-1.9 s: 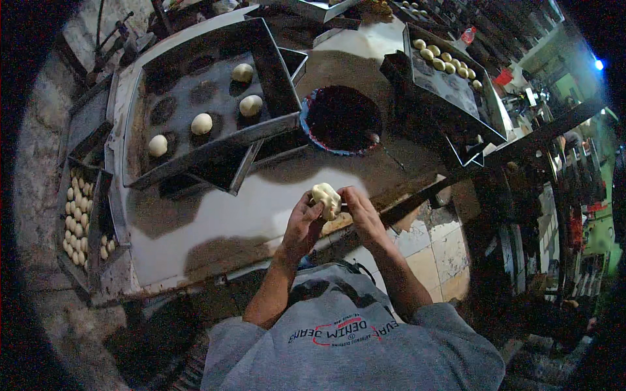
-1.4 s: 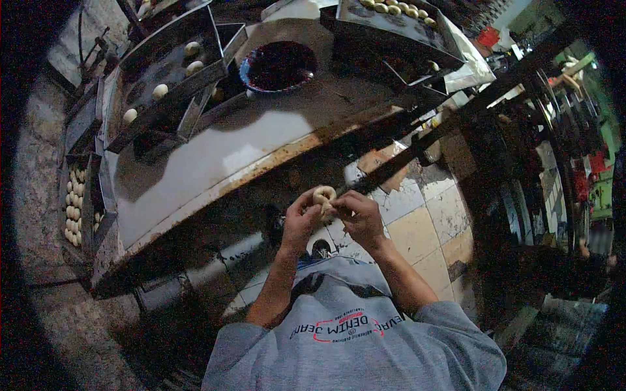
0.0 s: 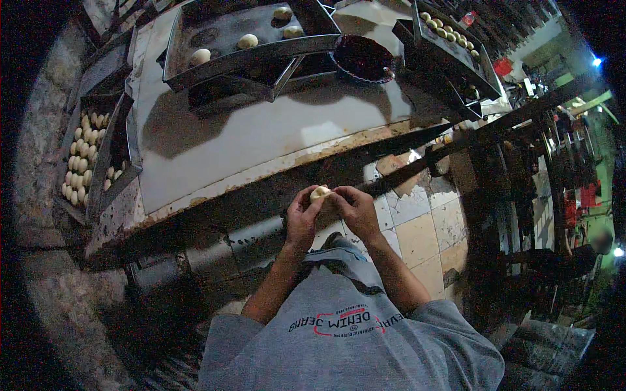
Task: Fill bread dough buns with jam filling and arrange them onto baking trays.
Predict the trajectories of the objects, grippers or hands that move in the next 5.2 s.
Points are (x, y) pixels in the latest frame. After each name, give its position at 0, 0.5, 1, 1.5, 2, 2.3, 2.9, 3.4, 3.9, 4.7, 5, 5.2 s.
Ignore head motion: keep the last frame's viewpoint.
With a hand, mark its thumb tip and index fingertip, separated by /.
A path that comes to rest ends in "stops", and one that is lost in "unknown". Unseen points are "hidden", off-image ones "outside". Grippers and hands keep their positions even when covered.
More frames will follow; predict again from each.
pale dough bun: (320, 195) (339, 189) (378, 171) (359, 158) (313, 102) (286, 74) (245, 33) (248, 19) stops
pale dough bun: (441, 32) (441, 32) (441, 32) (441, 32) (441, 32) (441, 32) (441, 32) (441, 32) (430, 34) (451, 84) (408, 132) (367, 111)
left hand: (319, 197)/(318, 187) (340, 193)/(342, 183) (370, 172)/(371, 165) (353, 169)/(348, 159) (288, 131)/(292, 132) (290, 126)/(295, 128) (297, 132)/(303, 135) (336, 123)/(338, 124) (393, 113)/(392, 116) (452, 89)/(449, 81) (405, 127)/(407, 132) (365, 107)/(363, 106)
right hand: (334, 195)/(336, 194) (350, 188)/(354, 184) (385, 181)/(386, 171) (366, 150)/(362, 143) (324, 122)/(329, 108) (326, 136)/(325, 120) (252, 38)/(246, 31) outside (430, 41)/(431, 38) (469, 77)/(459, 68) (408, 100)/(407, 96) (407, 99)/(407, 92)

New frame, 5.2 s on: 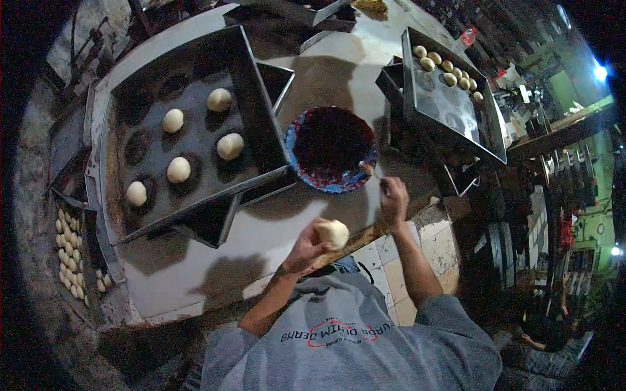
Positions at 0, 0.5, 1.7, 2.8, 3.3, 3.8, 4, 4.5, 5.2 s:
pale dough bun: (333, 235) (291, 232) (352, 222) (299, 282) (314, 292) (366, 294) (368, 300) (345, 285) (306, 269)
metal spoon: (378, 177) (329, 172) (388, 179) stops
left hand: (329, 238)/(329, 225) (274, 232)/(284, 219) (347, 230)/(344, 214) (295, 293)/(292, 279) (314, 294)/(311, 284) (367, 298)/(364, 285) (365, 298)/(366, 287) (354, 301)/(341, 279) (234, 262)/(235, 239)
right hand: (387, 185)/(388, 177) (341, 173)/(340, 171) (373, 207)/(371, 199) (306, 285)/(310, 274) (324, 308)/(326, 300) (379, 296)/(379, 292) (379, 309)/(381, 304) (354, 278)/(355, 268) (294, 210)/(297, 197)

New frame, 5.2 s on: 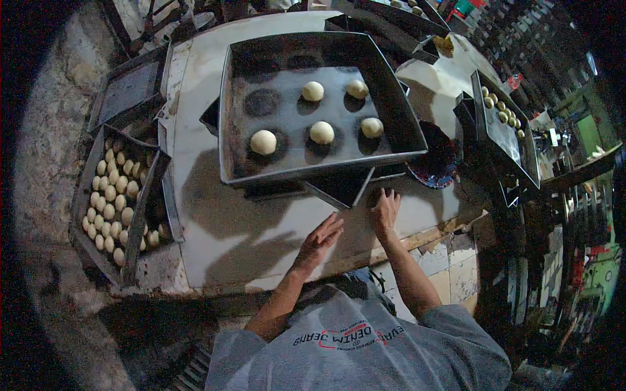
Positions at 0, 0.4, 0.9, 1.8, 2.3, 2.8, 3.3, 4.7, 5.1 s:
pale dough bun: (391, 252) (372, 240) (258, 104) (254, 100) stops
pale dough bun: (503, 116) (503, 116) (503, 116) (503, 116) (502, 111) (491, 201) (458, 236) (396, 209) (406, 198)
metal spoon: (459, 185) (459, 185) (459, 185) (459, 185) (459, 185) (459, 185) (459, 185) (423, 175) (431, 177)
left hand: (333, 234)/(331, 215) (325, 233)/(334, 224) (327, 240)/(341, 234) (416, 225)/(417, 220) (457, 215)/(460, 206) (480, 209)/(476, 199) (456, 238)/(455, 238) (384, 202)/(390, 203) (399, 198)/(402, 195)
right hand: (375, 203)/(382, 191) (368, 248)/(366, 236) (270, 112)/(263, 100) (493, 129)/(495, 122) (498, 112)/(495, 111) (488, 204)/(491, 190) (457, 204)/(452, 201) (427, 176)/(428, 177) (436, 181)/(431, 177)

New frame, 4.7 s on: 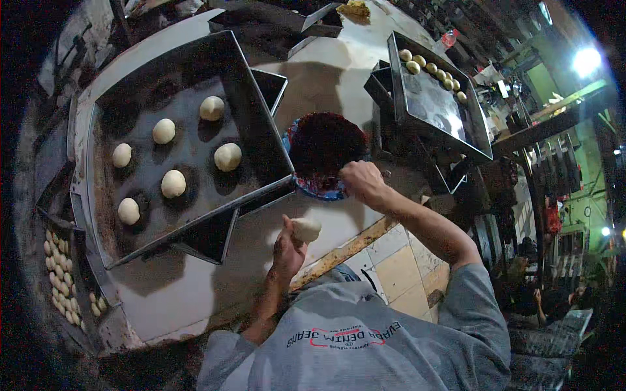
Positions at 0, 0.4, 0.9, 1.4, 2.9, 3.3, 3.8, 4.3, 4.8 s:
pale dough bun: (305, 230) (312, 218) (339, 223) (368, 245) (304, 337) (300, 298) (298, 276) hidden hidden
metal spoon: (339, 177) (343, 185) (371, 199) (384, 181) (384, 181) (384, 181) (384, 181) (384, 181) hidden
left hand: (292, 222)/(302, 220) (306, 217)/(312, 209) (314, 220)/(333, 211) (371, 259)/(365, 239) (301, 346)/(298, 332) (301, 306)/(297, 295) (314, 288)/(307, 274) (265, 284)/(249, 253) (251, 285)/(256, 267)
right hand: (347, 176)/(349, 176) (352, 187)/(345, 182) (374, 203)/(372, 198) (378, 222)/(373, 218) (310, 339)/(313, 333) (316, 309)/(316, 305) (313, 276)/(313, 269) (286, 246)/(290, 228) (295, 239)/(301, 224)

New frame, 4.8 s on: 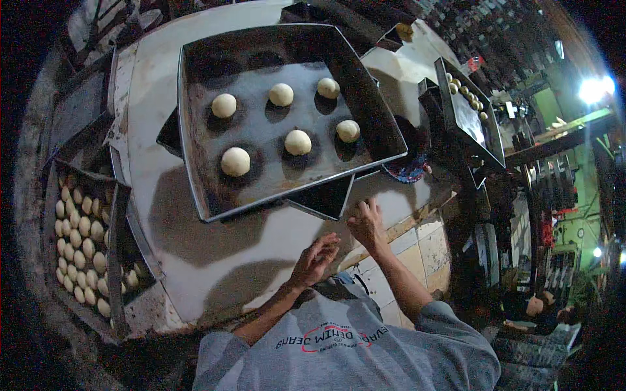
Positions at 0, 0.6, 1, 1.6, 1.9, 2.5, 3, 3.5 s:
pale dough bun: hidden (377, 227) (201, 131) (214, 118) (237, 68) (233, 65) (250, 60) (310, 245)
left hand: (334, 251)/(335, 236) (306, 253)/(316, 243) (261, 241)/(290, 235) (260, 242)/(282, 234) (261, 240)/(281, 234) (259, 240)/(276, 233) (255, 237)/(272, 232) (268, 244)/(283, 236)
right hand: (358, 216)/(365, 203) (383, 220)/(370, 208) (288, 66)/(281, 66) (222, 122)/(206, 102) (248, 81)/(241, 65) (243, 59)/(239, 48) (256, 60)/(249, 51) (311, 257)/(295, 227)

